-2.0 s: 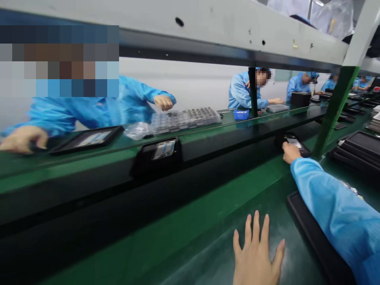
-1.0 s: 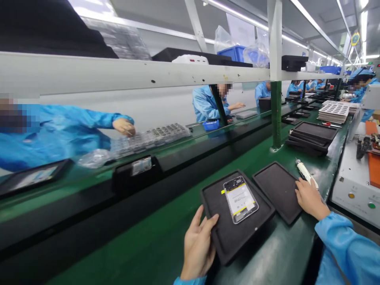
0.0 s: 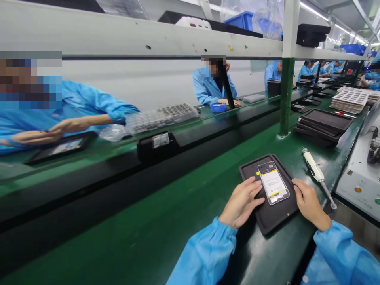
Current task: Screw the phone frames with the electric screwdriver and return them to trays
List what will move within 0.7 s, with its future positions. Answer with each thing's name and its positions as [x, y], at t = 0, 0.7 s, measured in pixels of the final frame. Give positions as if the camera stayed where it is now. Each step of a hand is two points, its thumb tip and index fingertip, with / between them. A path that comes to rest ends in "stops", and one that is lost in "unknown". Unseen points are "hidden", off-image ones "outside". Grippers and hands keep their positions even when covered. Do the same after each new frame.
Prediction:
left hand: [259, 183]/[256, 178] [280, 178]/[274, 175]

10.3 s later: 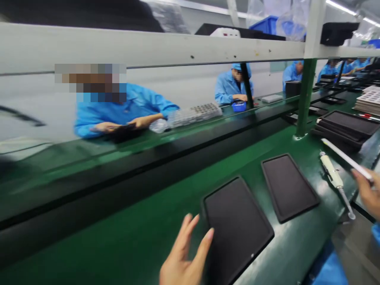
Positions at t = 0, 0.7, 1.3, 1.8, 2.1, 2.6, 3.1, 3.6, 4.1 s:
phone frame with white battery and yellow tab: hidden [226, 211] [229, 210] [231, 211] [231, 210] [230, 210] [232, 209] [235, 206] [230, 213]

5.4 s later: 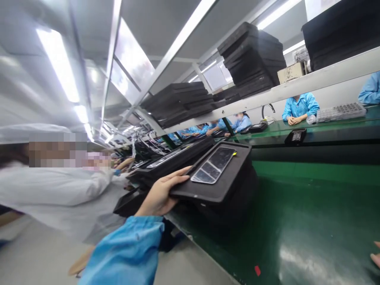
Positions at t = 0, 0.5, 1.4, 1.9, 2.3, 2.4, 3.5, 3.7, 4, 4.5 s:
left hand: [188, 177]/[194, 168] [200, 168]/[197, 169] outside outside outside outside outside outside outside outside

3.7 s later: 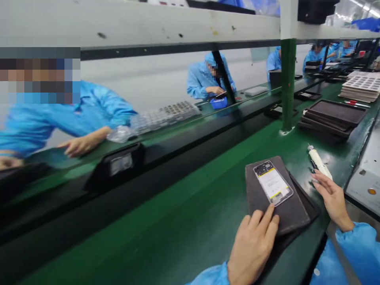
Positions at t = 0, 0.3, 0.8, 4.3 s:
left hand: [269, 232]/[279, 217] [264, 198]/[262, 186] [280, 180]/[277, 180] [261, 202]/[254, 214]
right hand: [314, 183]/[310, 176] [294, 187]/[291, 176] [293, 190]/[287, 179] unknown

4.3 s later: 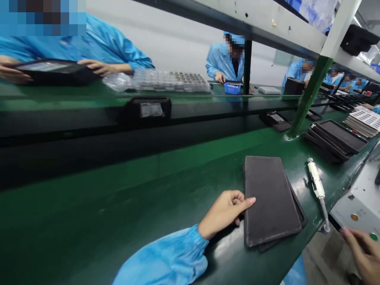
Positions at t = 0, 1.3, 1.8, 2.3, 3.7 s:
black foam tray: [294, 212] [272, 199] [269, 185] [283, 185] [280, 195]
flat dark foam tray: [270, 199] [271, 195] [268, 182] [283, 182] [282, 191]
black tray with a phone frame: [276, 120] [276, 120] [276, 120] [276, 120] [259, 128]
left hand: [258, 198]/[244, 209] [255, 204]/[252, 188] unknown

